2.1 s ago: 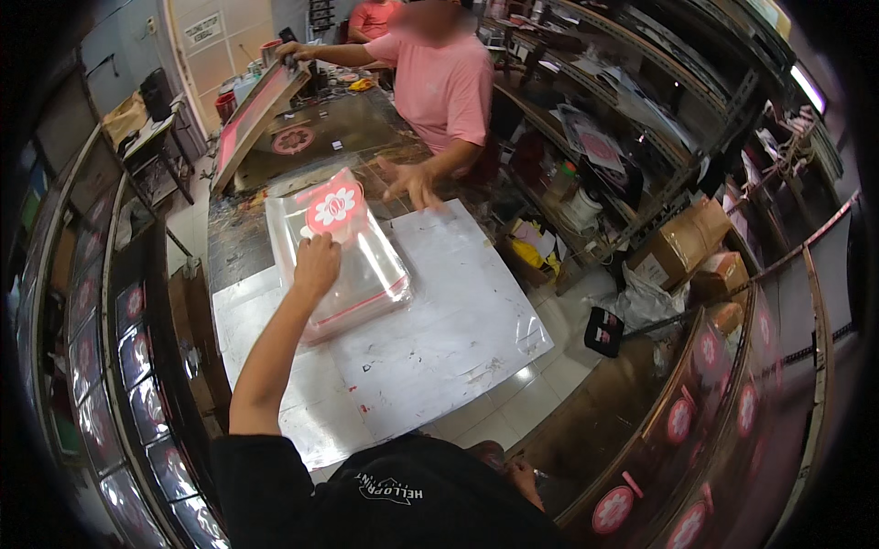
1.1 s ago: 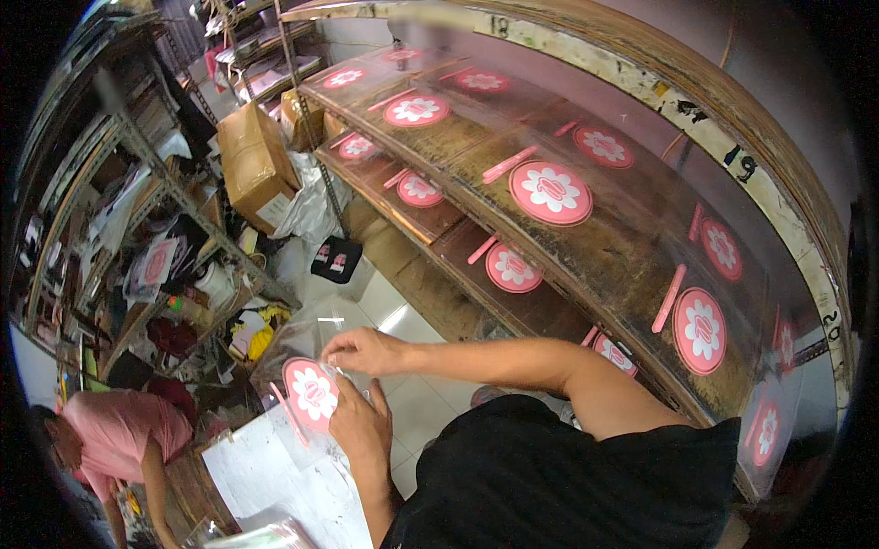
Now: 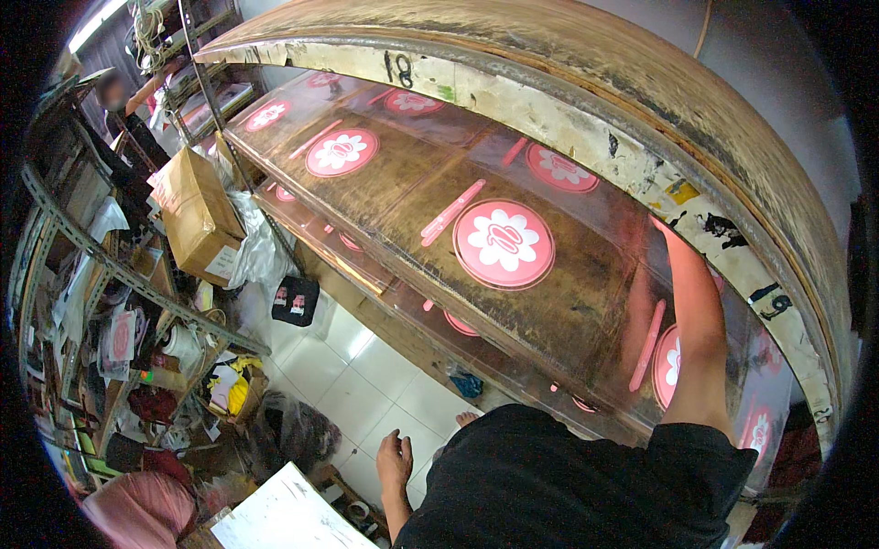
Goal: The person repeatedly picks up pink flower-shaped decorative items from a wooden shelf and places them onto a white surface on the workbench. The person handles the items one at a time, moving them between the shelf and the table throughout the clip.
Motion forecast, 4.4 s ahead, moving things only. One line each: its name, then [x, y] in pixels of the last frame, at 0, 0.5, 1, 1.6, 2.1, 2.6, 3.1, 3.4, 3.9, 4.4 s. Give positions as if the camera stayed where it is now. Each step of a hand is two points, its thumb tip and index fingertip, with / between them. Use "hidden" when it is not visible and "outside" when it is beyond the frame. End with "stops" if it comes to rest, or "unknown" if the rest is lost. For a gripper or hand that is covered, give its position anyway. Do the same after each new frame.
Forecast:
left hand: [407, 439]/[398, 432] [415, 446]/[407, 440] [411, 448]/[403, 441] [413, 461]/[404, 456] [432, 481]/[425, 480] [408, 474]/[399, 471] [410, 462]/[401, 460] [374, 476]/[362, 472] outside outside
right hand: [651, 178]/[646, 171] [649, 179]/[643, 175] [649, 175]/[643, 173] [588, 135]/[591, 133] [558, 127]/[565, 126] [560, 124]/[569, 123] [516, 97]/[521, 94] [385, 115]/[380, 115] [259, 417]/[248, 412] [347, 453]/[344, 448]

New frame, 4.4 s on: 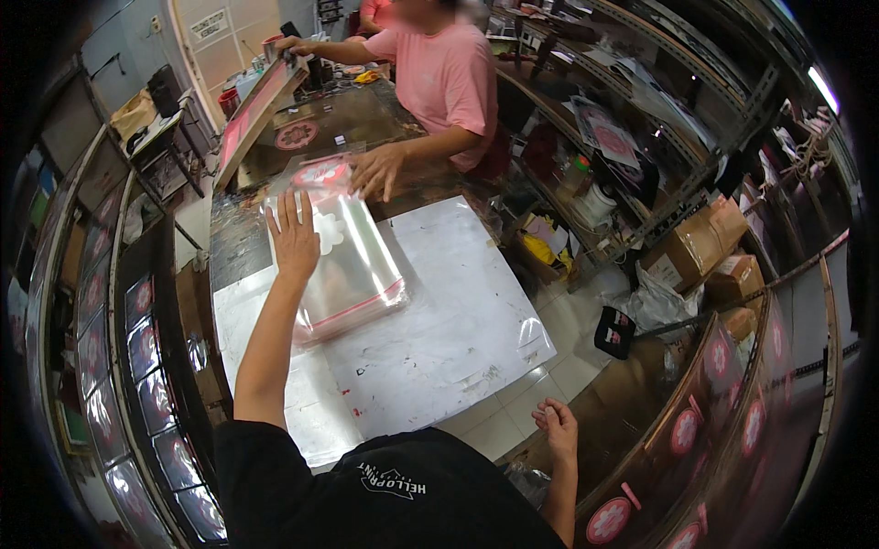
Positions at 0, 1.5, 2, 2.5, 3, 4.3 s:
clear plastic sheet with pink flower print: [323, 177] [655, 438] outside outside stops
left hand: [311, 233]/[303, 193] [498, 393]/[511, 379] [484, 376]/[492, 367] stops
right hand: [549, 408]/[546, 401] [709, 485]/[720, 470] outside outside outside outside

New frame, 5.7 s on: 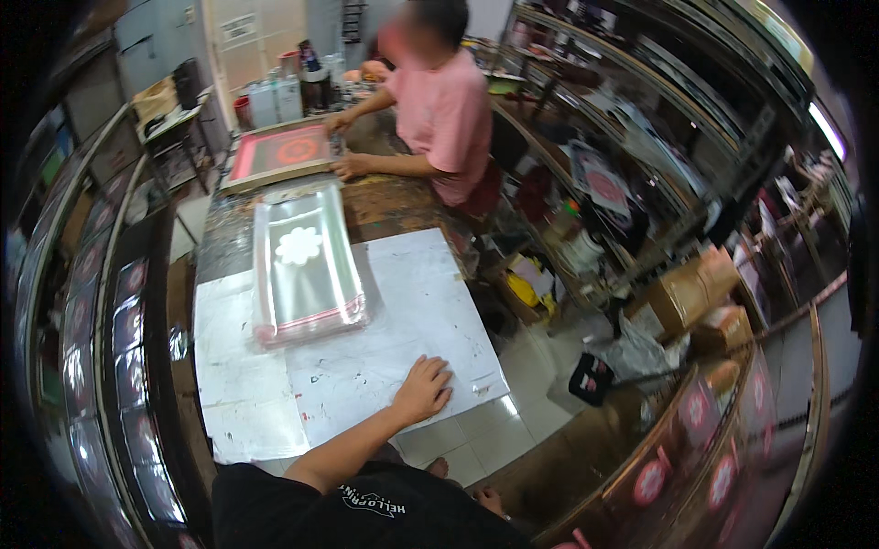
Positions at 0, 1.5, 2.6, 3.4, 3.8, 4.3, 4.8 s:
clear plastic sheet with pink flower print: hidden [285, 158] [375, 285] [611, 340] [733, 423] [732, 523] [723, 531]
left hand: [448, 391]/[449, 374] [350, 383]/[335, 367] [404, 348]/[413, 325] [599, 422]/[615, 388] [539, 399]/[542, 385] [526, 430]/[524, 422] [486, 427]/[481, 421]
right hand: [477, 492]/[477, 495] [489, 437]/[490, 436] [499, 414]/[498, 388] [650, 363]/[649, 351] [757, 474]/[762, 466] unknown

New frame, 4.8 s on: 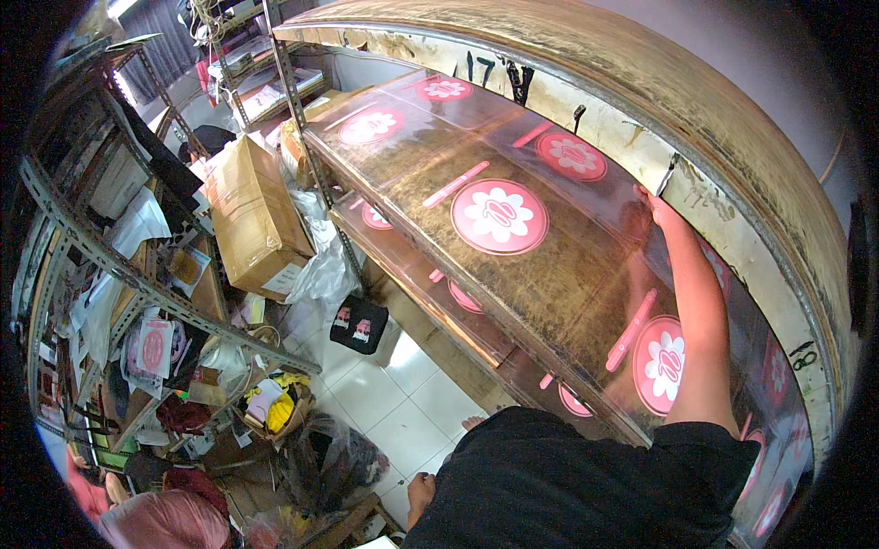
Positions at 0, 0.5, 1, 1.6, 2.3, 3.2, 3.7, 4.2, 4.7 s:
left hand: [431, 474]/[426, 474] [432, 476]/[428, 476] [430, 476]/[429, 476] [430, 478]/[428, 478] [425, 468]/[420, 466] outside outside outside outside
right hand: [653, 173]/[650, 166] [658, 177]/[657, 170] [645, 203]/[639, 195] [641, 209]/[634, 201] [469, 185]/[459, 178] [446, 448]/[448, 444] [440, 452]/[437, 448] [439, 464]/[437, 458] [468, 435]/[470, 430]

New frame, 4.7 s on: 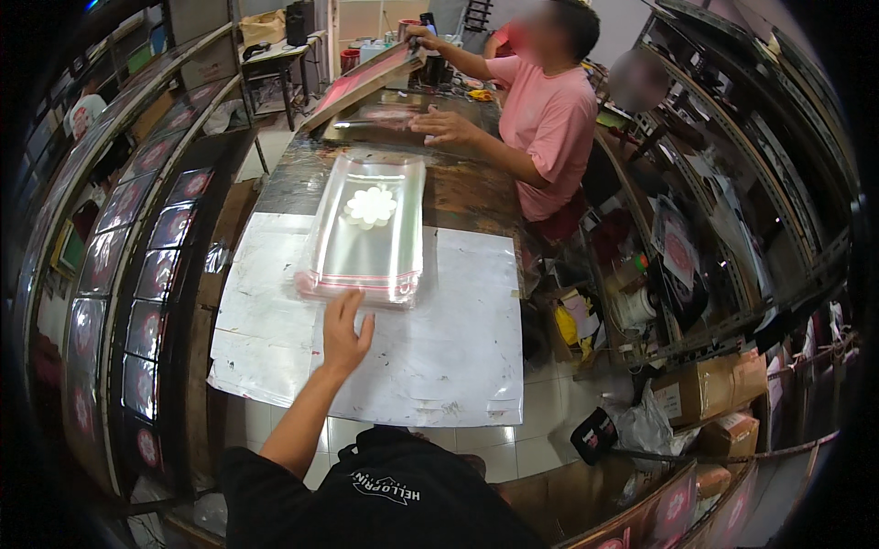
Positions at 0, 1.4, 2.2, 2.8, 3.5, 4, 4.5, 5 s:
clear plastic sheet with pink flower print: [396, 119] [562, 370] outside outside outside stops
left hand: [367, 318]/[360, 294] [544, 453]/[554, 428] [477, 400]/[493, 383] [481, 396]/[495, 382] [483, 397]/[496, 382] [484, 398]/[497, 385] [493, 404]/[504, 388] [407, 381]/[402, 358]
right hand: [485, 487]/[483, 489] [579, 432]/[580, 424] unknown

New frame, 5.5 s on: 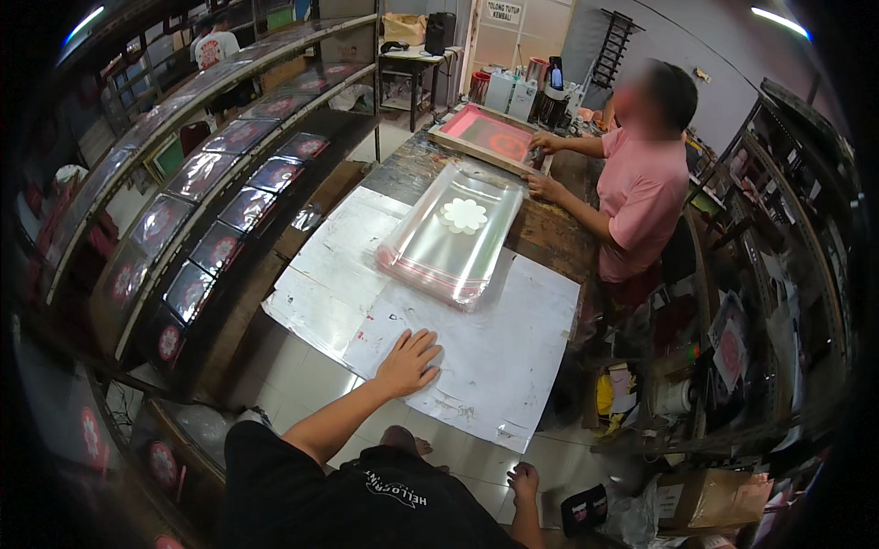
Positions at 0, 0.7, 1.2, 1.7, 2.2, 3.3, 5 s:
clear plastic sheet with pink flower print: hidden hidden [512, 149] [512, 149] [512, 149] [575, 404] hidden
left hand: [436, 372]/[438, 348] [420, 355]/[413, 332] [422, 353]/[415, 333] [420, 337]/[417, 322] [458, 237]/[474, 212] [569, 485]/[587, 474] [538, 465]/[531, 465]
right hand: [516, 470]/[515, 468] [500, 523]/[499, 523] [502, 486]/[502, 485] [510, 486]/[509, 489] [509, 504]/[507, 505] [602, 465]/[606, 459] unknown

